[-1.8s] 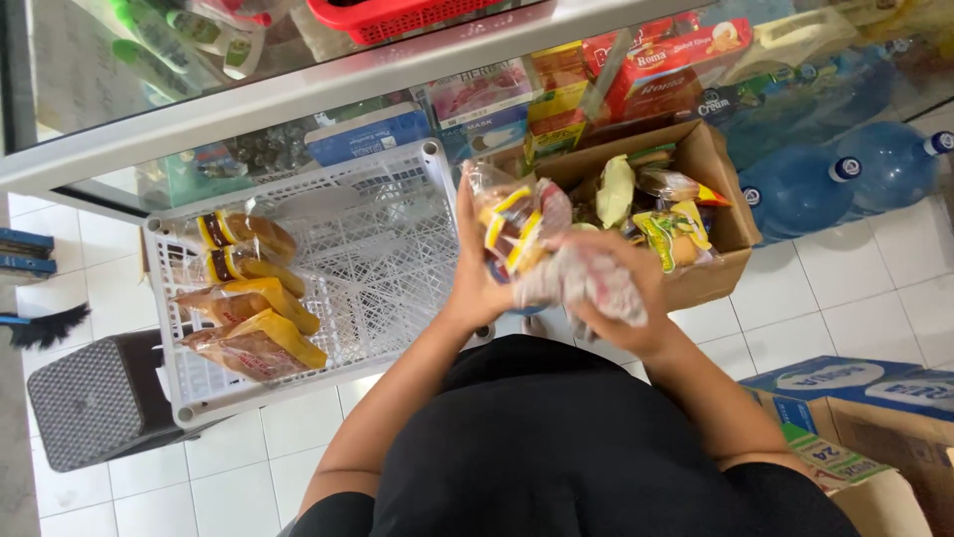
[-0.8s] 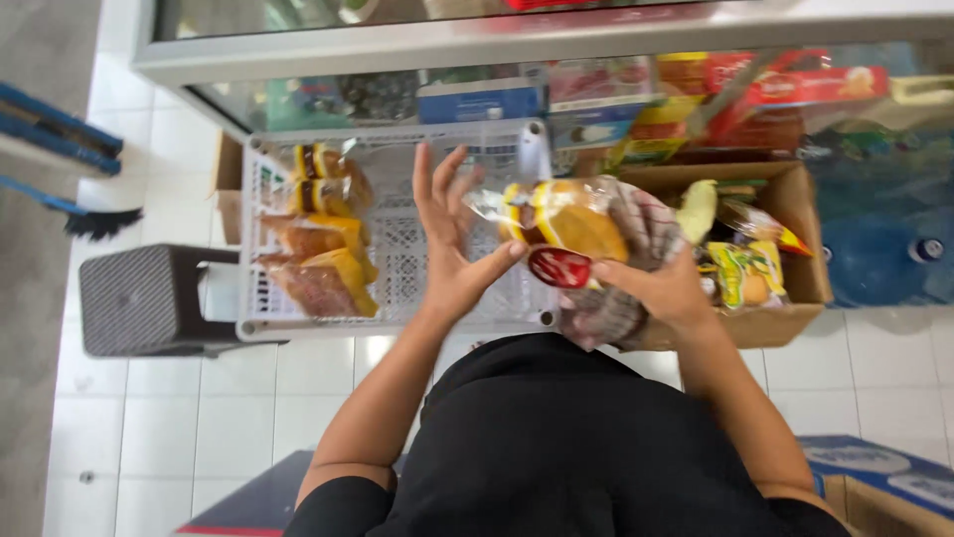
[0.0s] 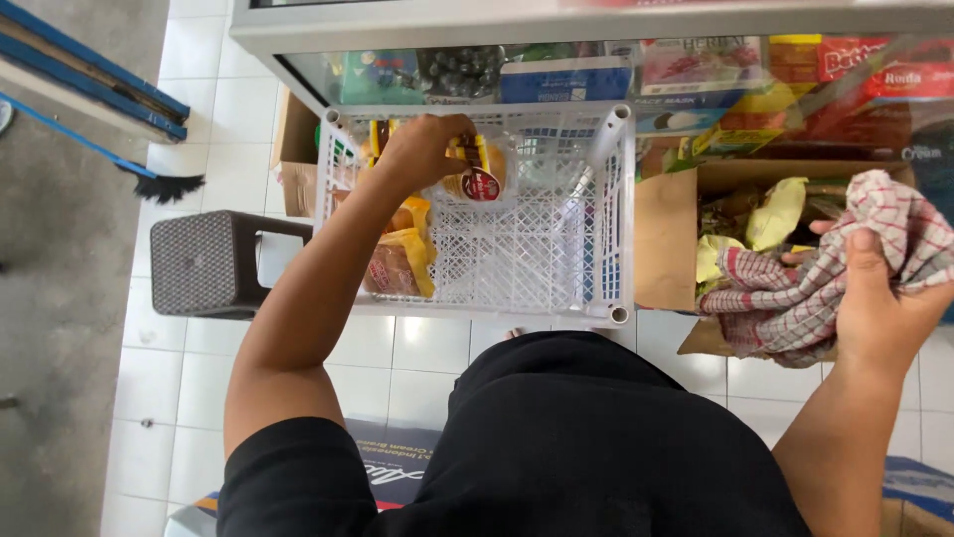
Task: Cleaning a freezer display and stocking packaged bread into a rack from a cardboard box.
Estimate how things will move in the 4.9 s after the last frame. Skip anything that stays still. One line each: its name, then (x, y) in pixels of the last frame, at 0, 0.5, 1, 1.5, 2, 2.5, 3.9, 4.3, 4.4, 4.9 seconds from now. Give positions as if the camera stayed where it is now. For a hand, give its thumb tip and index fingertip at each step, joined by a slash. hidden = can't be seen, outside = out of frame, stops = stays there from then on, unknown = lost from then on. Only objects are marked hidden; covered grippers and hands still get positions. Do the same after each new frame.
red and white checked cloth: (820, 280) (862, 295) outside (822, 325) (829, 304) (755, 300) (942, 257) outside (951, 274) (884, 225)
bread pack with red round label: hidden hidden hidden hidden hidden hidden (840, 194) (871, 262) (860, 261) (813, 190)
left hand: (466, 168)/(468, 132) (466, 157)/(470, 130) (499, 177)/(503, 149) (613, 201)/(614, 176) (784, 277)/(790, 264) (753, 283)/(762, 269) (789, 255)/(774, 200) (856, 248)/(852, 195) (853, 238)/(852, 216) (752, 214)/(761, 196)
right hand: (856, 230)/(876, 209) (901, 253)/(931, 232) outside (735, 293)/(734, 293) (741, 266)/(739, 268) (690, 273)/(695, 270) (933, 208)/(929, 202) (953, 224)/(947, 223) (928, 217)/(925, 214) (808, 239)/(848, 189)

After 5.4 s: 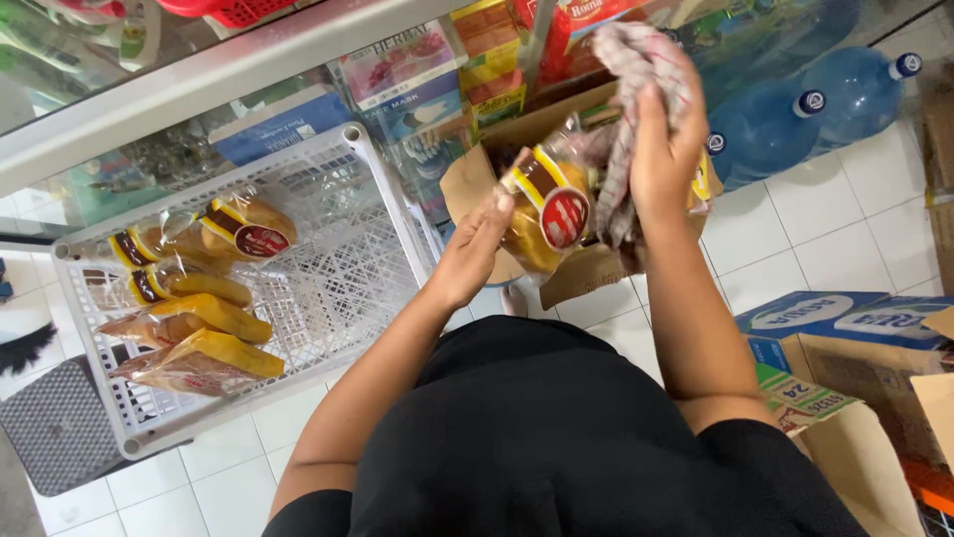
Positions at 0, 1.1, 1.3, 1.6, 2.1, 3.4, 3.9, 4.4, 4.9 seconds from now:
red and white checked cloth: (634, 119) (573, 208) (491, 304) (456, 280) (541, 180) (464, 356) (562, 271) (647, 297) (794, 263)
bread pack with red round label: (546, 206) (504, 177) (492, 176) (476, 167) (494, 222) (425, 273) (292, 254) (288, 248) (278, 266)
left hand: (505, 199)/(527, 178) (480, 229)/(404, 151) (452, 220)/(436, 162) (422, 227)/(435, 166) (416, 215)/(461, 196) (309, 356)/(239, 247) (244, 264)/(234, 247) (234, 257)/(221, 225) (291, 242)/(277, 219)
right hand: (632, 91)/(634, 55) (522, 234)/(562, 177) (472, 288)/(463, 264) (460, 287)/(436, 253) (544, 148)/(528, 106) (456, 323)/(455, 261) (580, 224)/(607, 185) (691, 249)/(730, 222) (839, 187)/(845, 204)

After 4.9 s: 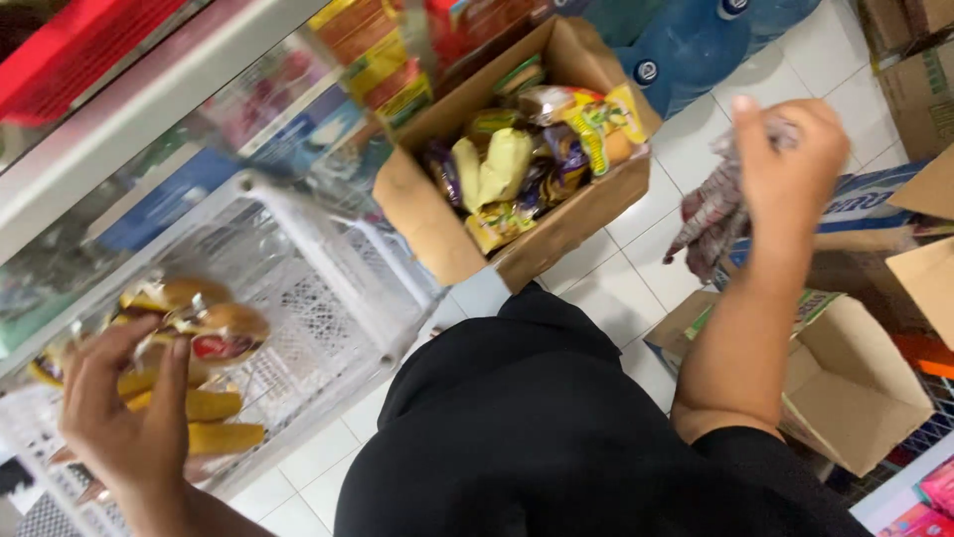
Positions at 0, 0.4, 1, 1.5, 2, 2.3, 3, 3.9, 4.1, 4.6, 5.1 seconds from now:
red and white checked cloth: (723, 201) (656, 164) (659, 143) (626, 109) (626, 160) (639, 153) (655, 126) (605, 177) (596, 206) (490, 216) (532, 186)
bread pack with red round label: hidden hidden hidden hidden hidden hidden hidden (536, 194) (524, 216) (452, 178) (435, 187)
yellow and green bun packet: (608, 128) (588, 126) (578, 122) (532, 80) (516, 107) stops
pale yellow snack packet: (505, 164) (505, 164) (503, 135) (461, 154) (488, 156) (488, 156) (466, 139) (484, 170) stops
purple blueberry snack packet: (563, 152) (563, 152) (563, 152) (563, 152) (552, 156) (557, 152) (525, 157) (525, 157) hidden hidden hidden
left hand: (193, 337)/(166, 321) (518, 189)/(510, 172) (512, 138)/(480, 93) (473, 148)/(423, 104) (548, 178)/(544, 174) (561, 185)/(538, 185) (520, 147)/(519, 128) (505, 167)/(520, 162) (485, 184)/(510, 177) (435, 222)/(438, 180) (375, 215)/(387, 166)
right hand: (747, 114)/(758, 129) (608, 131)/(635, 120) (608, 96)/(614, 98) (566, 45)/(583, 53) (575, 129)/(589, 122) (591, 117)/(585, 110) (578, 157)/(582, 154) (560, 160)/(560, 145) (552, 150)/(557, 157) (446, 268)/(432, 235) (462, 236)/(440, 212)

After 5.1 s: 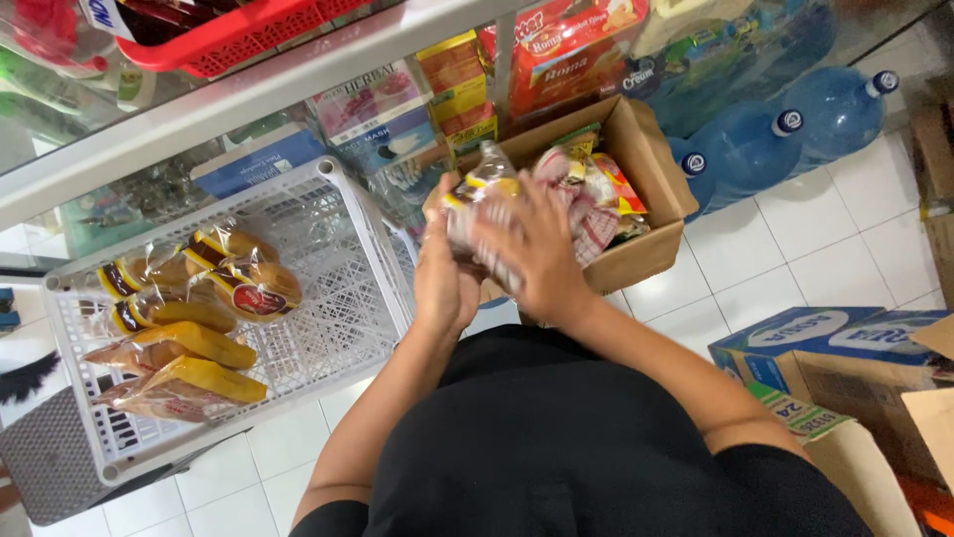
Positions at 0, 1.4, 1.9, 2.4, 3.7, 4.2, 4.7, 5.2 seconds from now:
red and white checked cloth: (566, 216) (541, 221) (568, 169) (560, 279) (526, 282) (545, 266) (667, 241) (708, 204)
bread pack with red round label: (484, 201) (501, 240) (495, 209) (490, 246) (278, 328) (257, 343) stops
left hand: (430, 211)/(449, 176) (521, 245)/(498, 191) (472, 192)/(466, 164) (415, 233)/(413, 193) (207, 331)/(208, 321) (266, 300)/(267, 282) (301, 300)/(297, 281) (341, 255)/(340, 239)
right hand: (497, 244)/(485, 218) (524, 216)/(512, 189) (532, 223)/(510, 201) (525, 277)/(518, 213) (503, 244)/(510, 214) (523, 230)/(532, 202) (672, 191)/(691, 167) (691, 168)/(688, 163)

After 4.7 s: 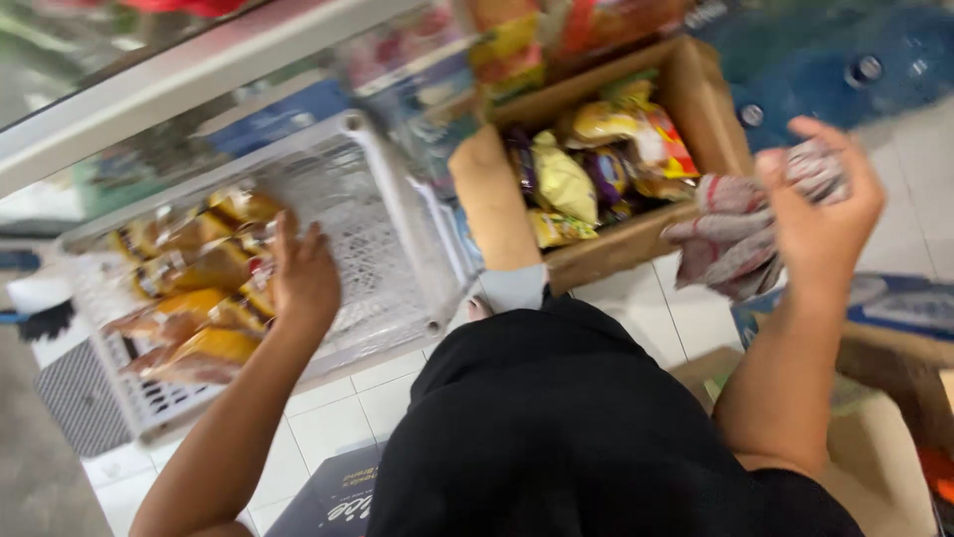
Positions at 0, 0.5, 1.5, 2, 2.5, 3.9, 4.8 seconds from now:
red and white checked cloth: (745, 224) (788, 174) (724, 205) (733, 190) (717, 198) (673, 193) (689, 176)
pale yellow snack packet: (563, 179) (563, 179) (569, 169) (559, 174) (530, 164) (528, 148) (518, 148)
purple blueberry snack packet: (605, 173) (605, 173) (605, 173) (613, 164) (597, 149) (569, 168) (598, 131)
bread packet with red-yellow end: (660, 145) (660, 145) (672, 111) (656, 135) stops
left hand: (327, 267)/(321, 245) (374, 229)/(371, 210) (596, 223)/(595, 215) (617, 205)/(615, 193) (593, 185)/(589, 159) (580, 174)/(583, 145) (574, 176)/(574, 134)
right hand: (760, 165)/(788, 137) (774, 131)/(770, 123) (692, 140)/(675, 129) (658, 185)/(654, 184) (631, 175)/(624, 159) (589, 171)/(594, 161) (665, 142)/(665, 137)

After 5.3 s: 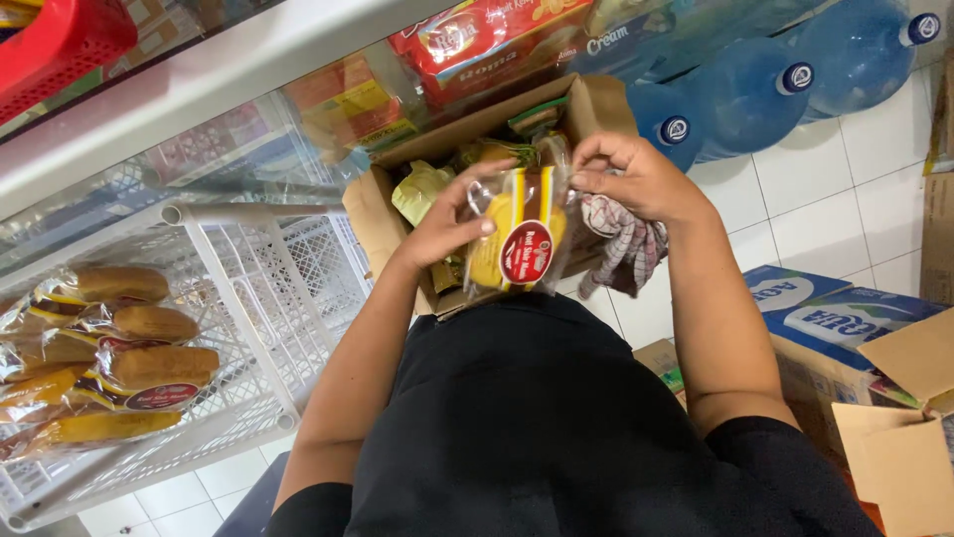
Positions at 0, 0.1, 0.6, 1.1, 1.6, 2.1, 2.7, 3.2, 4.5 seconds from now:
red and white checked cloth: (623, 242) (614, 242) (536, 201) (444, 232) (451, 328) (184, 443) outside (191, 509) (216, 370)
bread pack with red round label: (519, 231) (506, 227) (463, 177) (425, 289) (392, 371) (233, 499) (48, 467) (13, 533) (60, 497)
left hand: (495, 225)/(498, 167) (495, 207)/(513, 168) (423, 182)/(436, 144) (386, 254)/(427, 214) (268, 381)/(237, 312) outside/(201, 447) outside/(23, 419) outside (23, 497)/(23, 485)
right hand: (576, 179)/(576, 174) (571, 161)/(569, 157) (449, 263)/(437, 209) (429, 265)/(431, 210) (403, 369)/(422, 303) (184, 501)/(197, 401) outside (148, 488)/(122, 461) (131, 387)/(107, 372)

